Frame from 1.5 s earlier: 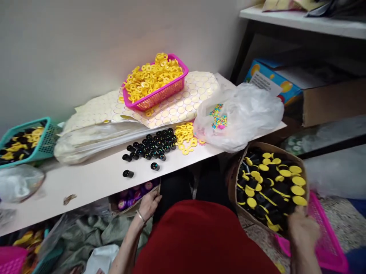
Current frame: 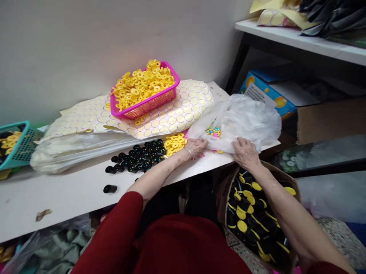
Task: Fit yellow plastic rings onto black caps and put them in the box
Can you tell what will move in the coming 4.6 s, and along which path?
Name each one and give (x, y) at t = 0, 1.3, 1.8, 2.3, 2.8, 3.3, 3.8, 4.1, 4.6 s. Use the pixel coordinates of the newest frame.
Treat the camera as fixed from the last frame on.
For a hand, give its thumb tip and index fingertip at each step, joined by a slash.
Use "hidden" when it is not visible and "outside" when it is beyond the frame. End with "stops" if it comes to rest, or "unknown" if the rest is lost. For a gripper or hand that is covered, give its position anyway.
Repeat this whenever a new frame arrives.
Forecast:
black plastic cap: hidden (141, 183) (192, 170) (197, 167) stops
left hand: (201, 147)/(205, 145) (147, 185)/(141, 180) (196, 174)/(193, 168) (203, 172)/(198, 164) (202, 169)/(199, 167) (199, 169)/(198, 169) (200, 170)/(199, 169) stops
right hand: (236, 150)/(233, 143) (205, 161)/(204, 160) (209, 159)/(207, 159) (204, 155)/(204, 158) (202, 162)/(201, 164) (199, 165)/(197, 168) (205, 159)/(203, 162) (219, 151)/(222, 150) (215, 158)/(218, 152)

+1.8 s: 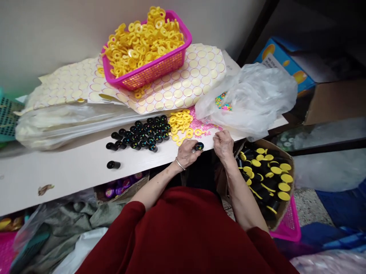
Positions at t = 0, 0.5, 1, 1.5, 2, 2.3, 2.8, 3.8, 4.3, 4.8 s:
yellow plastic ring: hidden hidden hidden hidden hidden (229, 128) (227, 132) (203, 143) stops
left hand: (202, 150)/(199, 145) (208, 149)/(204, 141) (208, 146)/(205, 144) (205, 146)/(203, 146) (206, 147)/(204, 146) (206, 147)/(204, 145) (207, 149)/(205, 144) (202, 142)/(203, 141) (207, 140)/(208, 146) (207, 140)/(205, 144)
right hand: (215, 137)/(212, 136) (211, 133)/(209, 136) (210, 139)/(208, 141) (206, 142)/(203, 144) (212, 136)/(210, 138) (226, 129)/(229, 127) (222, 134)/(225, 129) (201, 145)/(201, 141) unknown

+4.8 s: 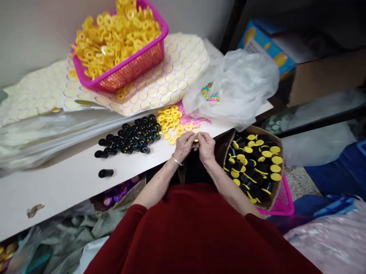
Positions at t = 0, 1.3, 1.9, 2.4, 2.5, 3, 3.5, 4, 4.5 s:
black plastic cap: (195, 143) (212, 170) hidden hidden hidden hidden hidden hidden hidden
yellow plastic ring: (196, 141) (213, 168) hidden hidden hidden hidden hidden hidden hidden
left hand: (197, 135)/(196, 139) (220, 172)/(215, 167) (194, 151)/(188, 145) (159, 136)/(155, 135) (159, 136)/(156, 136) (183, 145)/(180, 141) (189, 144)/(186, 139) stops
right hand: (198, 133)/(197, 136) (212, 165)/(216, 159) (238, 141)/(250, 140) (211, 134)/(210, 134) (196, 134)/(195, 134) (191, 132)/(191, 135) (194, 137)/(194, 138) (195, 137)/(194, 138) (190, 136)/(190, 139)

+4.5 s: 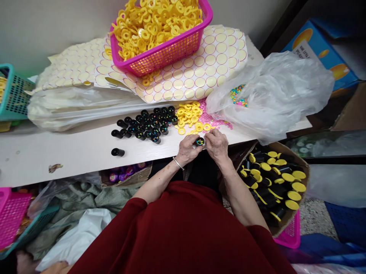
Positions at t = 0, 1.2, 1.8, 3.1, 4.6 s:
yellow plastic ring: hidden hidden hidden (203, 128) (200, 140)
left hand: (204, 145)/(201, 138) (202, 145)/(202, 140) (201, 145)/(202, 142) (203, 146)/(201, 139) (199, 136)/(198, 145)
right hand: (206, 136)/(205, 139) (201, 140)/(200, 141) (200, 141)/(199, 144) (202, 129)/(204, 128) (199, 143)/(197, 137)

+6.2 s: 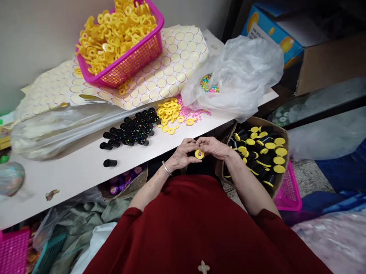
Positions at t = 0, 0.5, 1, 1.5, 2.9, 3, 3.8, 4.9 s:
black plastic cap: hidden hidden hidden (144, 143) (183, 134) (183, 135) (190, 132) (190, 132)
left hand: (203, 162)/(203, 151) (209, 166)/(210, 160) (189, 150)/(186, 142) (150, 141)/(140, 137) (189, 139)/(183, 131) (188, 139)/(184, 131) (197, 136)/(192, 129) (193, 135)/(194, 131)
right hand: (197, 148)/(197, 147) (205, 164)/(198, 156) unknown

